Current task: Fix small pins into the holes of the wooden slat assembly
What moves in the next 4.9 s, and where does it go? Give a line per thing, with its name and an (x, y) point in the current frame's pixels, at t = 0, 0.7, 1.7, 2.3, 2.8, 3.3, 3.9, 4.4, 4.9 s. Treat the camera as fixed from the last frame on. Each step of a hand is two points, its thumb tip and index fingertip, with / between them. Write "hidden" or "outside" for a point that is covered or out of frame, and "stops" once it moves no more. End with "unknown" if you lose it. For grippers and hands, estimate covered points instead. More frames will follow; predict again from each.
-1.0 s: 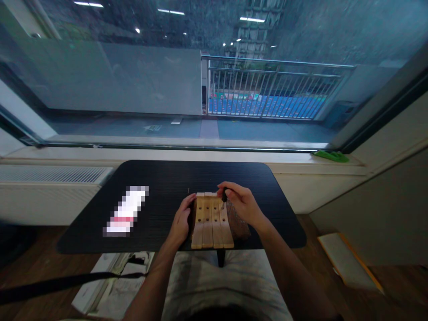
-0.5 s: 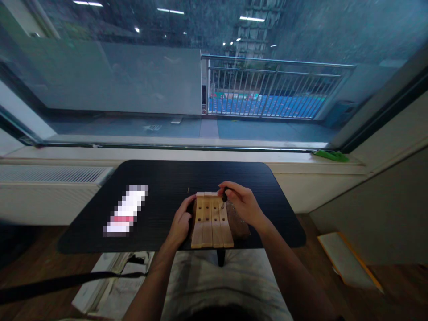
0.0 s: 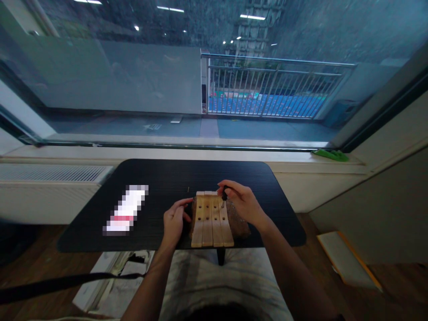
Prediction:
left hand: (183, 205)/(191, 201) (194, 203)/(197, 199) (198, 205)/(196, 200) stops

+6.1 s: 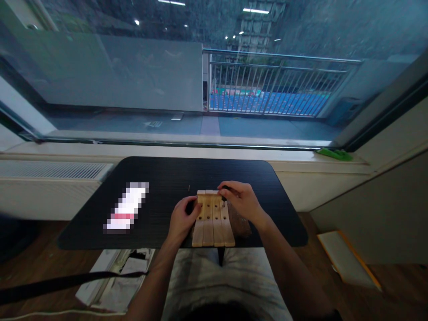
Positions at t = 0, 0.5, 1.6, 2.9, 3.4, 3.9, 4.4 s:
right hand: (220, 190)/(216, 193) (219, 189)/(216, 193) (217, 191)/(211, 182) (219, 185)/(206, 173) (219, 184)/(211, 188) (224, 188)/(221, 186) (223, 189)/(222, 193)

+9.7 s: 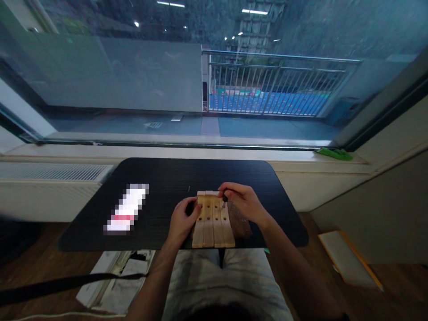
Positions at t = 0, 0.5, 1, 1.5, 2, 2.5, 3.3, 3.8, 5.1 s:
right hand: (223, 191)/(218, 193) (222, 192)/(218, 193) (221, 192)/(216, 192) (223, 191)/(215, 188) (222, 192)/(213, 184) (224, 192)/(214, 186) (227, 192)/(213, 186) (229, 191)/(217, 186) (227, 190)/(219, 186)

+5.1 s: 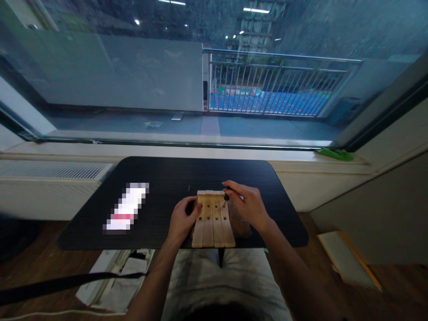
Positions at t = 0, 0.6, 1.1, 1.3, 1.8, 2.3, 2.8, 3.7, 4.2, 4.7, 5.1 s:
right hand: (228, 190)/(219, 186) (226, 190)/(219, 186) (226, 189)/(219, 185) (226, 189)/(219, 185) (223, 189)/(218, 185) (221, 189)/(219, 186) (217, 190)/(212, 180) (223, 196)/(223, 194) stops

